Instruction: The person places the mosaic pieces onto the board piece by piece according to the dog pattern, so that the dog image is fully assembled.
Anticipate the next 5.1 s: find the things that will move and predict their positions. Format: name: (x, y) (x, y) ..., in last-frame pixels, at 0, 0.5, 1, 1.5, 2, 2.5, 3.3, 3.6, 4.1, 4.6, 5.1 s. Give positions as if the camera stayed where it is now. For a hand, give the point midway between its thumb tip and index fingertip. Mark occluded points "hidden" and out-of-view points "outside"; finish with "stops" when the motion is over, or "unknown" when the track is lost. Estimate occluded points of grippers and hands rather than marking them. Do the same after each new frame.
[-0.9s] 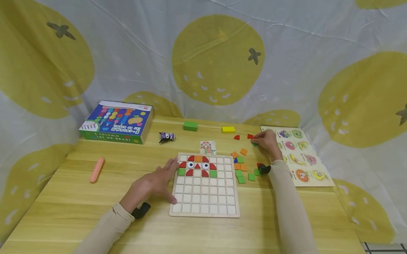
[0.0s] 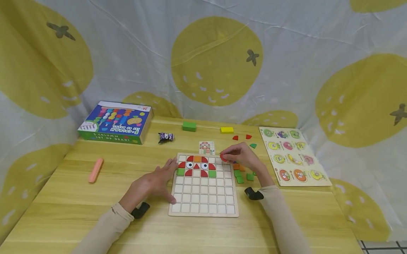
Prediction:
red quarter-circle tile: (225, 157) (194, 178) (190, 180) (186, 180) (187, 180) (181, 180) stops
right hand: (218, 156) (192, 178) (186, 181) (180, 183) (181, 183) (178, 181) (177, 180) (193, 174) (237, 161) (254, 166) (247, 165)

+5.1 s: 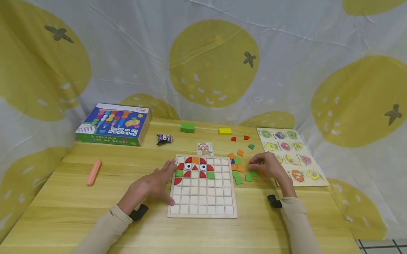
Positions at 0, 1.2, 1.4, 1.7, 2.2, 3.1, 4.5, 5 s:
red quarter-circle tile: (252, 164) (188, 183) (187, 182) (187, 182) (190, 183) (187, 182) stops
right hand: (245, 166) (183, 180) (182, 180) (182, 181) (182, 181) (180, 180) stops

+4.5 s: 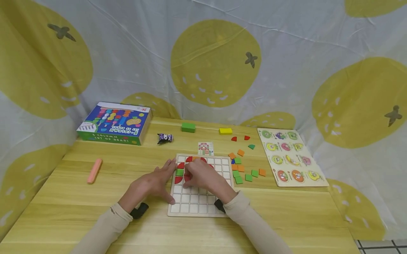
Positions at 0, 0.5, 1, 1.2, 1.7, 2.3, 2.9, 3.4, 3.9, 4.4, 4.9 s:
orange square tile: (240, 152) (240, 152) (240, 152) (240, 152) (240, 152) (242, 153) (200, 178) (195, 181) stops
right hand: (181, 184) (181, 182) (202, 173) (220, 165) (234, 156) (239, 154) (197, 176) (189, 178) (179, 178) (191, 172) (234, 161)

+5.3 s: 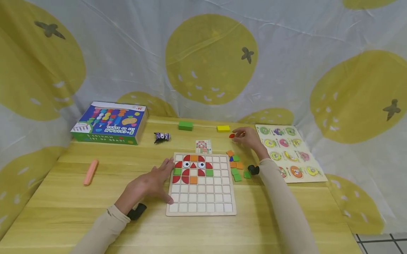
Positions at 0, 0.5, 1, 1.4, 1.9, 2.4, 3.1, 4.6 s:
red quarter-circle tile: (232, 135) (232, 136) (232, 143) (219, 165) (204, 178) (203, 183) (201, 180) (201, 180)
right hand: (230, 136) (230, 139) (228, 147) (215, 167) (201, 181) (198, 184) (197, 180) (241, 137)

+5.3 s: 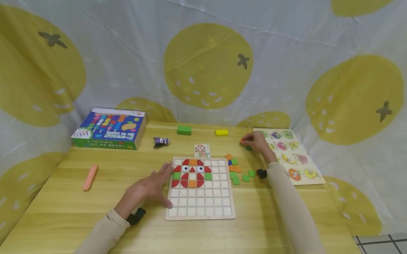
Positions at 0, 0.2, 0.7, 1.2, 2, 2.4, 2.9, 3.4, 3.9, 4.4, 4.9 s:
red quarter-circle tile: (242, 142) (237, 150) (220, 173) (210, 182) stops
right hand: (238, 142) (232, 149) (216, 172) (207, 182) (205, 182) (205, 184) (205, 183) (216, 174) (229, 166) (231, 163) (232, 163)

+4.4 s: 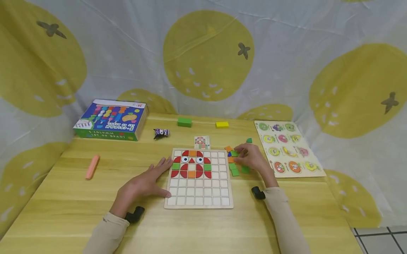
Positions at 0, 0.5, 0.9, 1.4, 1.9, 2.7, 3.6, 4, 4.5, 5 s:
green square tile: (234, 154) (234, 154) (234, 154) (232, 155) (198, 181) (191, 183) stops
right hand: (231, 155) (231, 155) (231, 155) (227, 156) (194, 178) (186, 183) (195, 177) (216, 156) (225, 149) (225, 151)

